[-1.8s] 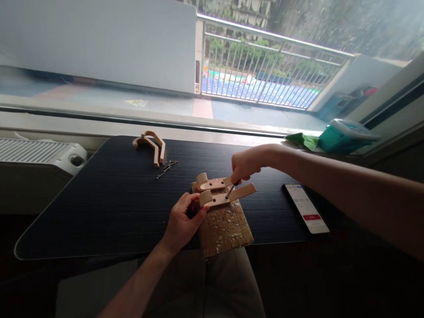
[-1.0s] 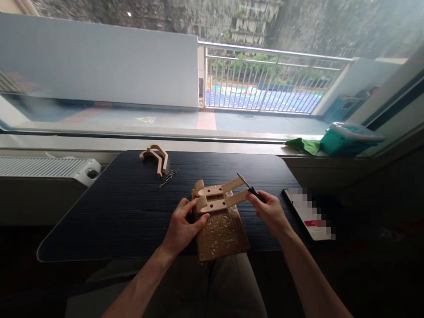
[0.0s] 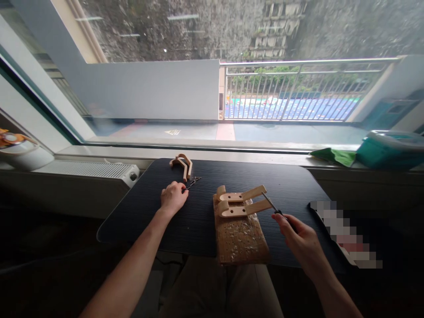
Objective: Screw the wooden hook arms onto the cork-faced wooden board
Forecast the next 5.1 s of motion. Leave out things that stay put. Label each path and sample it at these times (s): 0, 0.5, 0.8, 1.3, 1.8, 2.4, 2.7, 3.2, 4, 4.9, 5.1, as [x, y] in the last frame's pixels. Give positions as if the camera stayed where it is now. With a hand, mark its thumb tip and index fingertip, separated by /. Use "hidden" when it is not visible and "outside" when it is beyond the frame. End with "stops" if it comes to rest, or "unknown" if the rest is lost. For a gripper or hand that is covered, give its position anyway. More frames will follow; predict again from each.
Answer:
black-handled screwdriver: [276, 210] [269, 212] [271, 215] [275, 217] [277, 217] [255, 210] [253, 209] [246, 205] [234, 200] [231, 196] [230, 195]
small dark metal screw: [186, 188] [221, 191] hidden hidden hidden [238, 208] [237, 208] [236, 207] [228, 209] hidden hidden
left hand: [187, 189]/[187, 190] [219, 191]/[221, 192] [245, 205]/[241, 214] [243, 209]/[241, 217] [242, 206]/[245, 211] [233, 208]/[245, 193] [233, 208]/[244, 194] [232, 207]/[243, 194] [228, 212]/[227, 198] [228, 208]/[229, 201] [228, 208]/[230, 200]
right hand: [276, 218]/[272, 217] [272, 217]/[268, 213] [275, 221]/[269, 215] [280, 224]/[272, 219] [285, 224]/[278, 216] [261, 214]/[253, 209] [259, 211]/[251, 208] [253, 205]/[250, 209] [241, 197]/[241, 204] [237, 196]/[237, 201] [235, 195]/[237, 201]

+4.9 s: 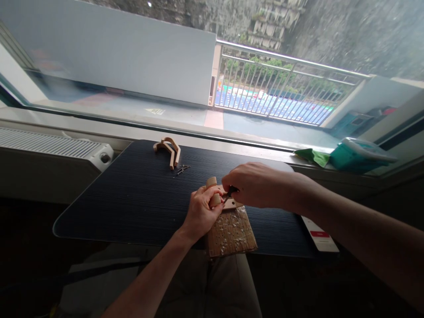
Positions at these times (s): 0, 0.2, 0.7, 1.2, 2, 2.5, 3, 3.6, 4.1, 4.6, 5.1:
left hand: [221, 203]/[224, 195] [222, 203]/[224, 195] [222, 203]/[224, 195] [221, 203]/[224, 195] [222, 203]/[223, 197] [221, 203]/[223, 200] stops
right hand: [238, 192]/[236, 197] [236, 191]/[236, 197] [232, 194]/[230, 193] [236, 191]/[232, 191] [232, 189]/[238, 193] [236, 188]/[233, 191] [231, 191]/[234, 195] stops

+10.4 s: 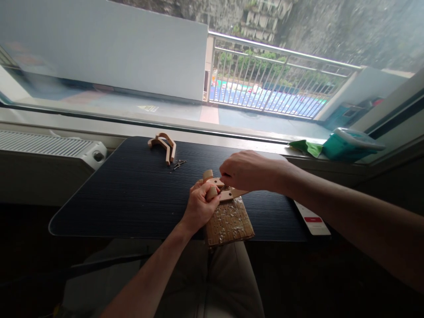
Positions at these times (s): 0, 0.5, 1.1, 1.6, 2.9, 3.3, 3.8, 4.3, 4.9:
right hand: [228, 178]/[229, 181] [233, 183]/[230, 183] [235, 183]/[232, 186] [229, 184]/[229, 189] [232, 185]/[231, 187] [232, 184]/[233, 187] [229, 184]/[232, 186] [228, 188]/[230, 189] [227, 181]/[228, 183]

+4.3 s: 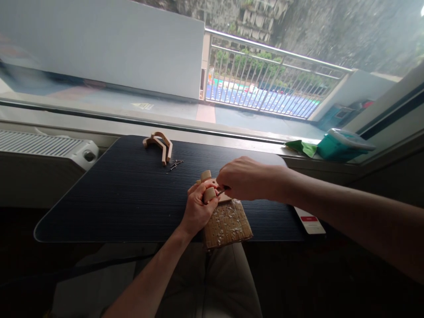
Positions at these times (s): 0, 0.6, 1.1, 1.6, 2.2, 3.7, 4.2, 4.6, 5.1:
black-handled screwdriver: [225, 189] [222, 181] [224, 184] [224, 179] [226, 179] [224, 180] [228, 181] [228, 184] [229, 187]
left hand: [217, 196]/[217, 189] [217, 196]/[216, 191] [218, 196]/[218, 192] [218, 198]/[220, 190] [218, 196]/[218, 195] [218, 196]/[218, 197] stops
right hand: [229, 190]/[230, 191] [227, 183]/[228, 185] [228, 189]/[226, 189] [225, 186]/[225, 185] [228, 183]/[224, 185] [228, 183]/[228, 184] [232, 183]/[230, 186] [235, 185]/[228, 186] [235, 186]/[231, 188]

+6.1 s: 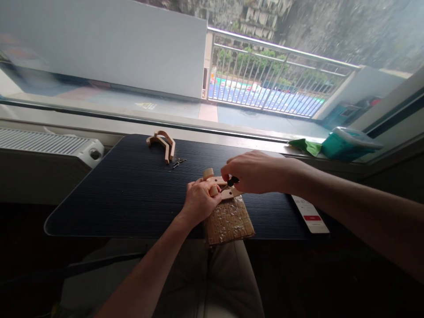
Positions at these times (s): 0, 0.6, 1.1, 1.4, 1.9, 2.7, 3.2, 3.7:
black-handled screwdriver: [233, 181] [230, 182] [232, 184] [226, 184] [223, 185] [222, 181] [232, 176] [228, 178]
right hand: [236, 183]/[229, 183] [236, 182]/[232, 184] [236, 185]/[231, 184] [232, 180]/[235, 184] [226, 186]/[229, 188] [229, 182]/[227, 183] [237, 177]/[233, 182] [233, 178]/[234, 184]

